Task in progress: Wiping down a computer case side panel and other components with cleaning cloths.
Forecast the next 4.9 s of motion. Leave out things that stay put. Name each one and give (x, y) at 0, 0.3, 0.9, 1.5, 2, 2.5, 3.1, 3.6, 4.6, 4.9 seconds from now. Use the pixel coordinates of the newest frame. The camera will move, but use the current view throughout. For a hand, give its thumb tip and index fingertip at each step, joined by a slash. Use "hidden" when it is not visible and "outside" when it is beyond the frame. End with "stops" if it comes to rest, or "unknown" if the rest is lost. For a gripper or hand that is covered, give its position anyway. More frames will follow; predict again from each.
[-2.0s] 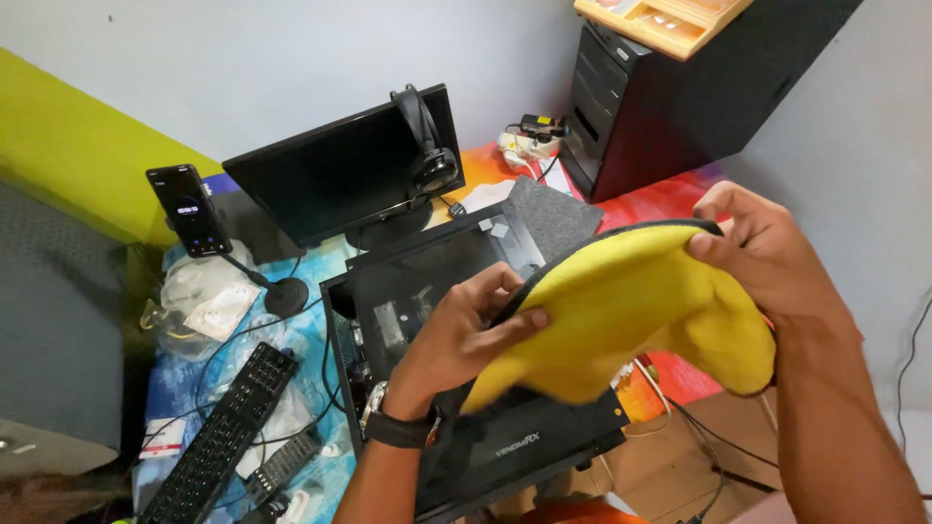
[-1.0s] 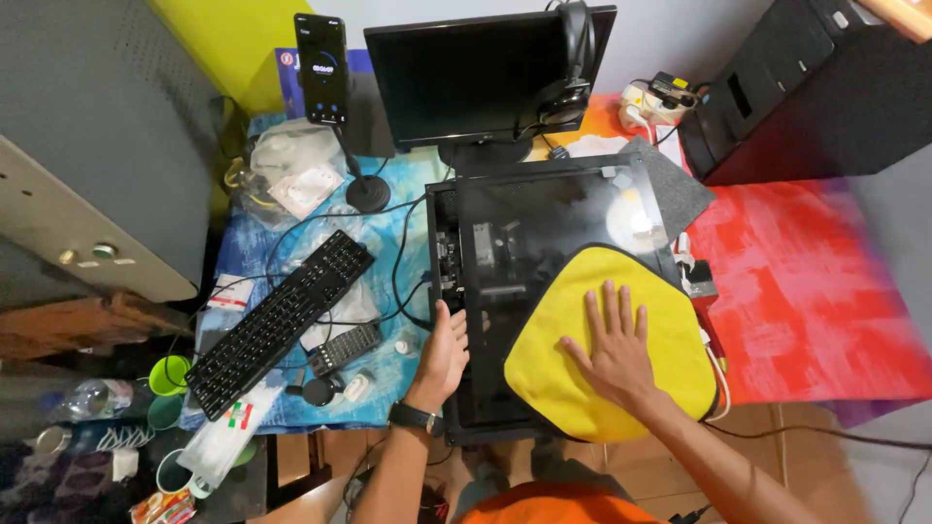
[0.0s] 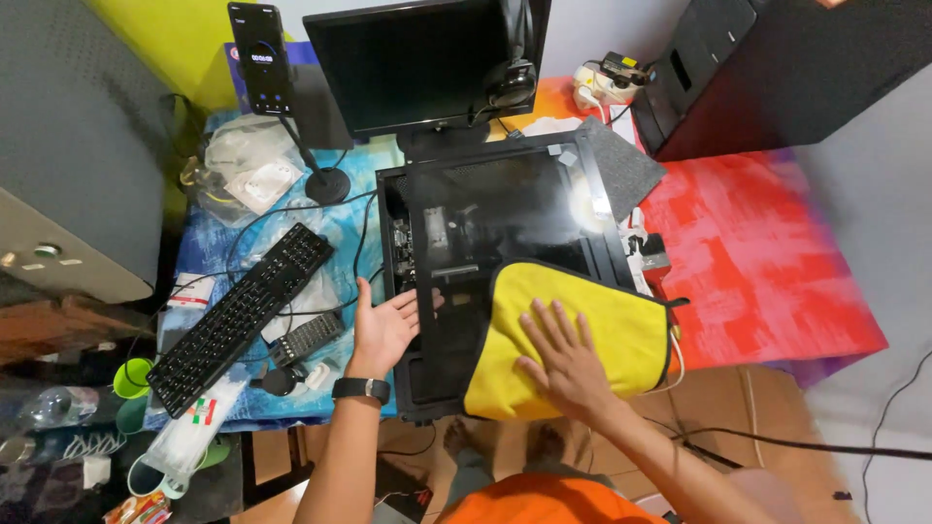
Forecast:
yellow and gray microfiber cloth: (571, 339) (604, 338) (488, 331) (463, 348) (462, 250) (449, 209) (503, 310) (554, 234) (497, 198) (550, 226)
tinted glass case side panel: (517, 274) (516, 271) (528, 268) (527, 268) (523, 269) (523, 265) (528, 270) (532, 277) (520, 259) (550, 275)
left hand: (354, 276)/(422, 288) (359, 283)/(423, 290) (352, 282)/(425, 286) (350, 285)/(428, 287) (351, 292)/(423, 293) (348, 291)/(423, 293) (343, 294)/(414, 294) (415, 311)/(419, 300) (418, 311)/(395, 278) (425, 312)/(418, 274)
right hand: (516, 363)/(518, 317) (615, 330)/(629, 291) (418, 350)/(424, 299) (414, 367)/(404, 325) (403, 249)/(395, 211) (387, 189)/(391, 159) (452, 310)/(448, 270) (534, 193)/(556, 173) (455, 169)/(474, 144) (514, 191)/(536, 168)

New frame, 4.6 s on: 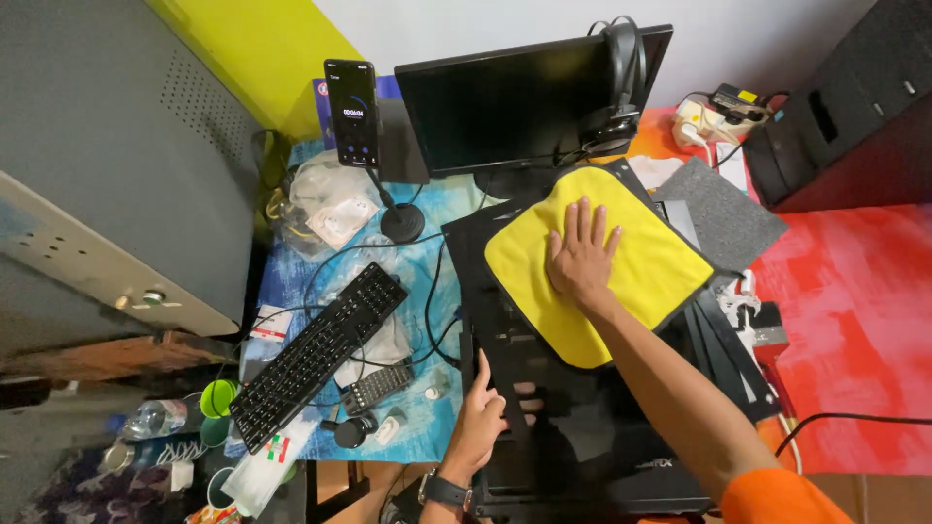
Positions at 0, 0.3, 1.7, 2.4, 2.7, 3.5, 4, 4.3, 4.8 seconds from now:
yellow and gray microfiber cloth: (594, 265) (656, 304) (689, 269) (584, 346) (612, 403) (693, 257) (707, 315) (731, 397) (658, 422)
tinted glass case side panel: (612, 327) (646, 351) (634, 357) (640, 355) (636, 358) (638, 359) (633, 352) stops
left hand: (503, 394)/(478, 350) (512, 396)/(503, 348) (515, 400)/(505, 380) (510, 405)/(492, 411) (515, 399)/(526, 376) (531, 404)/(531, 375) (524, 410)/(527, 377) (506, 411)/(512, 382) (509, 403)/(513, 375)
right hand: (550, 232)/(570, 202) (616, 262)/(642, 235) (686, 227)/(700, 200) (520, 356)/(516, 311) (553, 411)/(539, 367) (700, 214)/(712, 189) (704, 289)/(716, 254) (719, 378)/(731, 335) (590, 411)/(590, 364)

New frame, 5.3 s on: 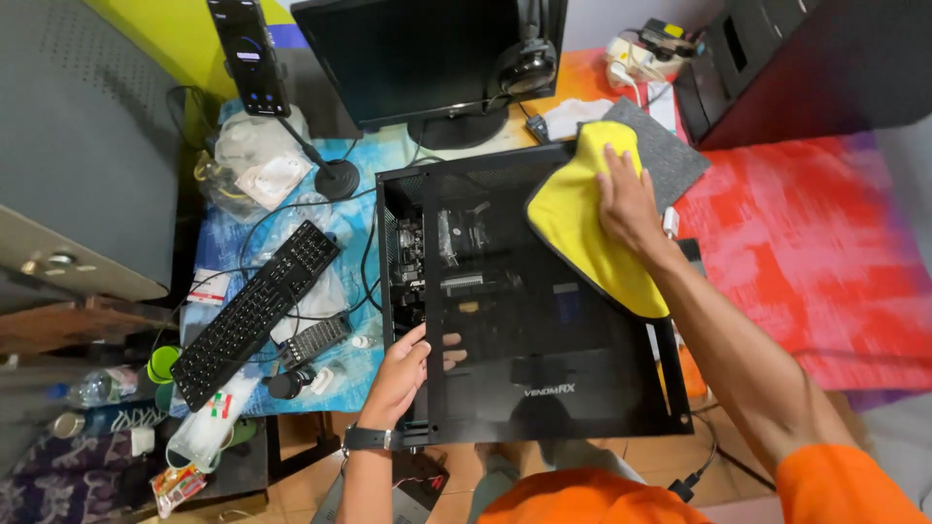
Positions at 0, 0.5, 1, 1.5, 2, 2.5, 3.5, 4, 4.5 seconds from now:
yellow and gray microfiber cloth: (597, 221) (573, 191) (482, 324) (472, 327) (578, 289) (592, 305) (473, 235) (463, 222) (475, 328)
tinted glass case side panel: (546, 291) (548, 291) (534, 308) (534, 308) (534, 308) (544, 298) (514, 290) (517, 289) (532, 291)
left hand: (428, 349)/(436, 320) (420, 342)/(418, 314) (421, 318)/(432, 282) (401, 278)/(480, 268) (465, 310)/(454, 281) (420, 302)/(428, 283) (431, 325)/(427, 289) (439, 308)/(437, 282) (434, 327)/(435, 289)
right hand: (600, 175)/(603, 148) (614, 142)/(580, 157) (528, 221)/(504, 249) (491, 320)/(494, 296) (682, 237)/(702, 221) (532, 292)/(542, 254) (405, 232)/(400, 197) (406, 223)/(403, 188) (412, 335)/(413, 295)

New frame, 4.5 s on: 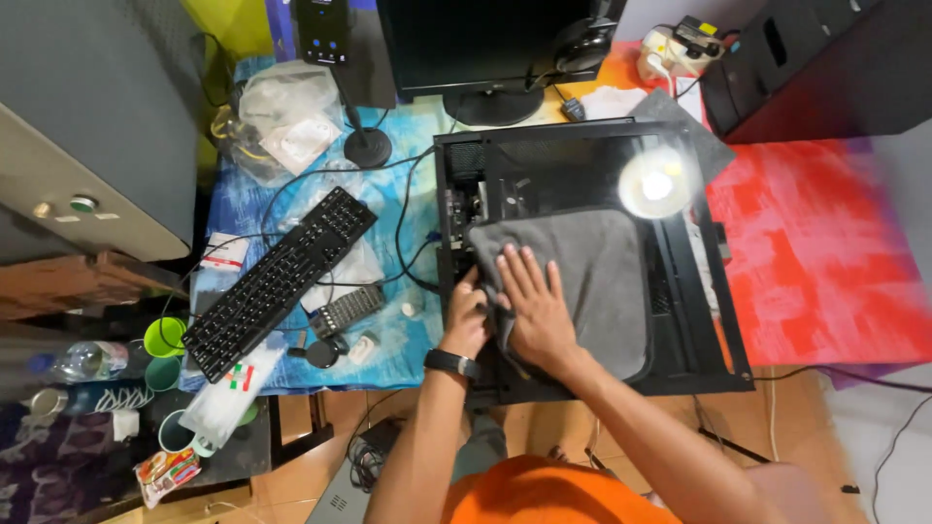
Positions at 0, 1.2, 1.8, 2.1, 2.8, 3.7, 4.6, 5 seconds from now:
yellow and gray microfiber cloth: (565, 291) (548, 249) (554, 181) (648, 177) (565, 179) (664, 232) (676, 167) (687, 277)
left hand: (500, 296)/(500, 258) (456, 244)/(471, 267) (488, 280)/(494, 261) (489, 277)/(492, 262) (492, 280)/(488, 268) (494, 276)/(488, 262) (498, 274)/(503, 263) (492, 276)/(496, 264)
right hand: (496, 298)/(498, 257) (488, 246)/(482, 209) (500, 159)/(500, 128) (610, 145)/(621, 116) (496, 166)/(496, 133) (636, 210)/(654, 173) (656, 160)/(677, 129) (678, 254)/(704, 220)

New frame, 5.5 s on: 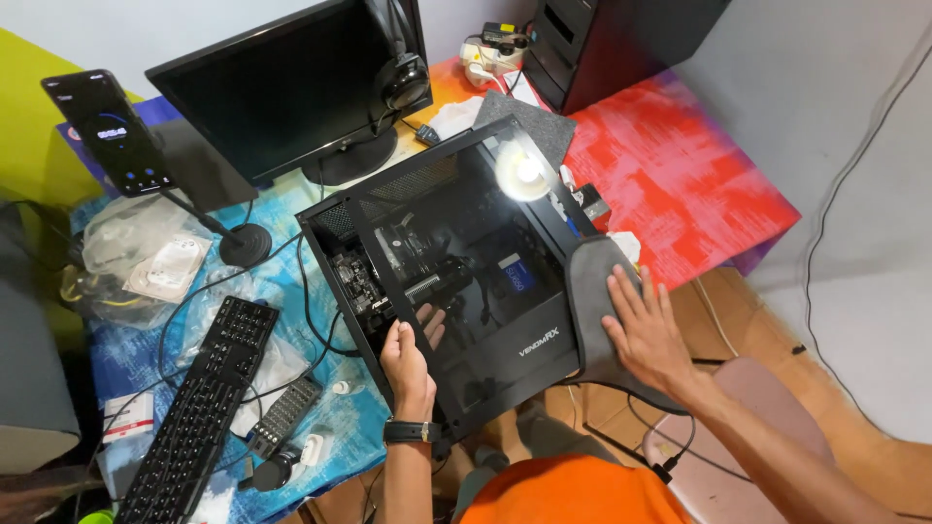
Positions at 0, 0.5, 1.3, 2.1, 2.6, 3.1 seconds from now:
yellow and gray microfiber cloth: (619, 323) (547, 258) (459, 233) (611, 306) (571, 264) (475, 164)
tinted glass case side panel: (484, 269) (495, 271) (505, 265) (484, 271) stops
left hand: (403, 327)/(408, 308) (404, 329)/(402, 312) (397, 335)/(392, 324) (401, 326)/(405, 307) (399, 330)/(393, 313) (398, 328)/(384, 331)
right hand: (604, 321)/(608, 280) (503, 256)/(498, 218) (394, 260)/(383, 223) (572, 320)/(576, 281) (544, 235)/(554, 202) (439, 152)/(446, 118)

